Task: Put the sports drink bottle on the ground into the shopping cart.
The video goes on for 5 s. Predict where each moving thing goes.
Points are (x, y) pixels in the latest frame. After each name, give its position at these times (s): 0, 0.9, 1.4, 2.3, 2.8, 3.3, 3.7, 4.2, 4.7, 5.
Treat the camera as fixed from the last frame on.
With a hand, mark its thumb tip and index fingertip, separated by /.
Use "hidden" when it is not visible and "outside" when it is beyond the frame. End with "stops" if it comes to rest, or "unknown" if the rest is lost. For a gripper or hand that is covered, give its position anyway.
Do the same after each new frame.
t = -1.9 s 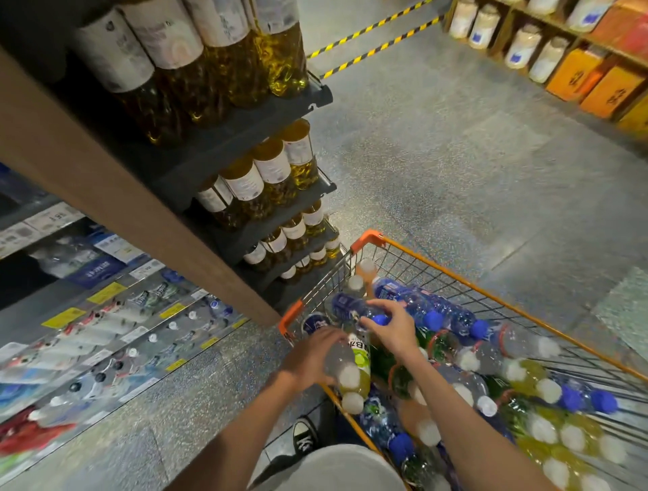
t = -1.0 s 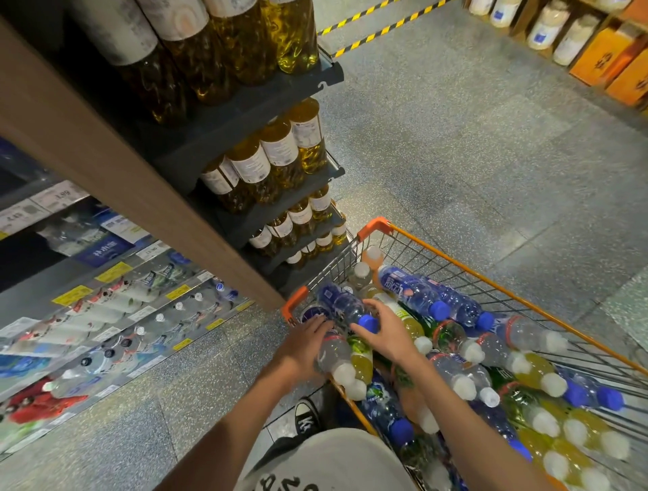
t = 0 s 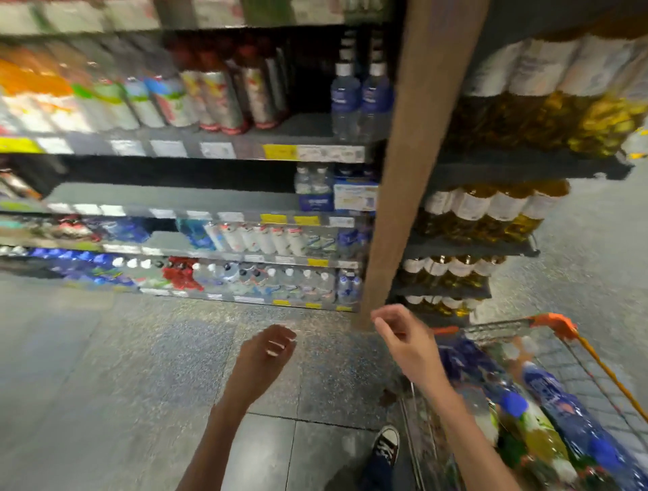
left hand: (293, 347)/(295, 342) outside outside outside outside outside outside outside unknown
right hand: (377, 323)/(374, 321) outside outside outside outside outside outside outside unknown

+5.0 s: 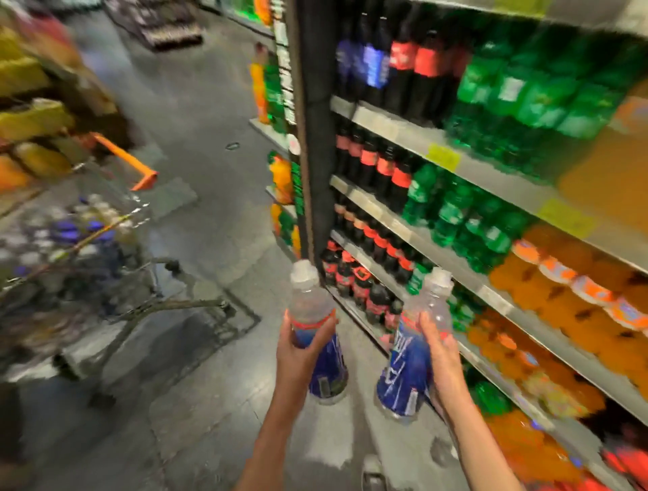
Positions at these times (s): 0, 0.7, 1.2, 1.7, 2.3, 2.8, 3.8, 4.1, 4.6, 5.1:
white-capped sports drink bottle: (413, 347) (173, 257) (36, 228) outside outside outside outside outside hidden hidden
white-capped sports drink bottle: (316, 332) (86, 313) outside outside outside outside outside outside hidden hidden
left hand: (337, 323)/(316, 305) (97, 289)/(63, 296) outside outside outside outside outside (19, 199)/(17, 196) (168, 230)/(166, 229) (349, 306)/(350, 306)
right hand: (414, 320)/(398, 315) (141, 251)/(148, 247) (0, 227)/(7, 219) outside outside outside outside (47, 184)/(49, 181) (200, 259)/(204, 256) (381, 361)/(384, 357)

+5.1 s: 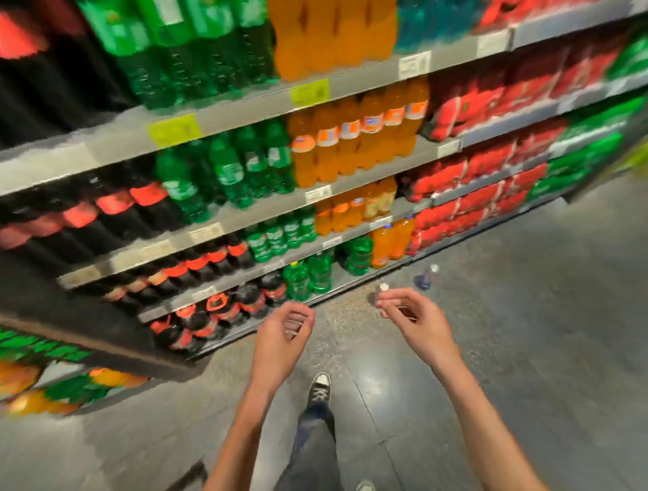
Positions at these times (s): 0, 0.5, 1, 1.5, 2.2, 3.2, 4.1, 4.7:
white-capped sports drink bottle: (379, 295) (379, 295) (379, 295) (379, 294) (395, 277) outside hidden hidden
white-capped sports drink bottle: (426, 277) (426, 277) (426, 277) (429, 275) (445, 253) outside hidden hidden
left hand: (311, 319)/(314, 317) (414, 239)/(412, 236) (418, 269)/(409, 263) (397, 294)/(386, 285) (418, 274)/(401, 261) outside unknown
right hand: (383, 305)/(380, 300) (487, 236)/(485, 235) (470, 250)/(472, 248) (425, 281)/(430, 266) (447, 239)/(447, 241) outside unknown

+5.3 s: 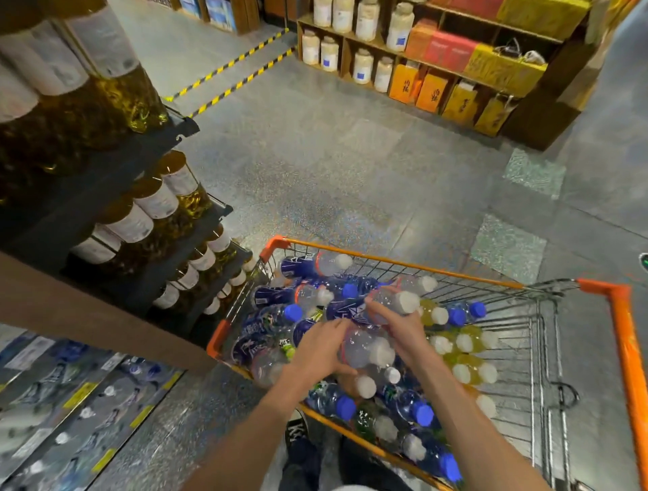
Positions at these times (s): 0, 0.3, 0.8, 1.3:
white-capped sports drink bottle: (373, 308) (380, 313) (385, 315) (385, 316)
left hand: (360, 374)/(353, 324) (345, 356)/(346, 321) (337, 353)/(340, 318) (324, 344)/(340, 318)
right hand: (365, 306)/(376, 294) (392, 302)/(391, 301) (399, 312)/(399, 301) (395, 322)/(398, 305)

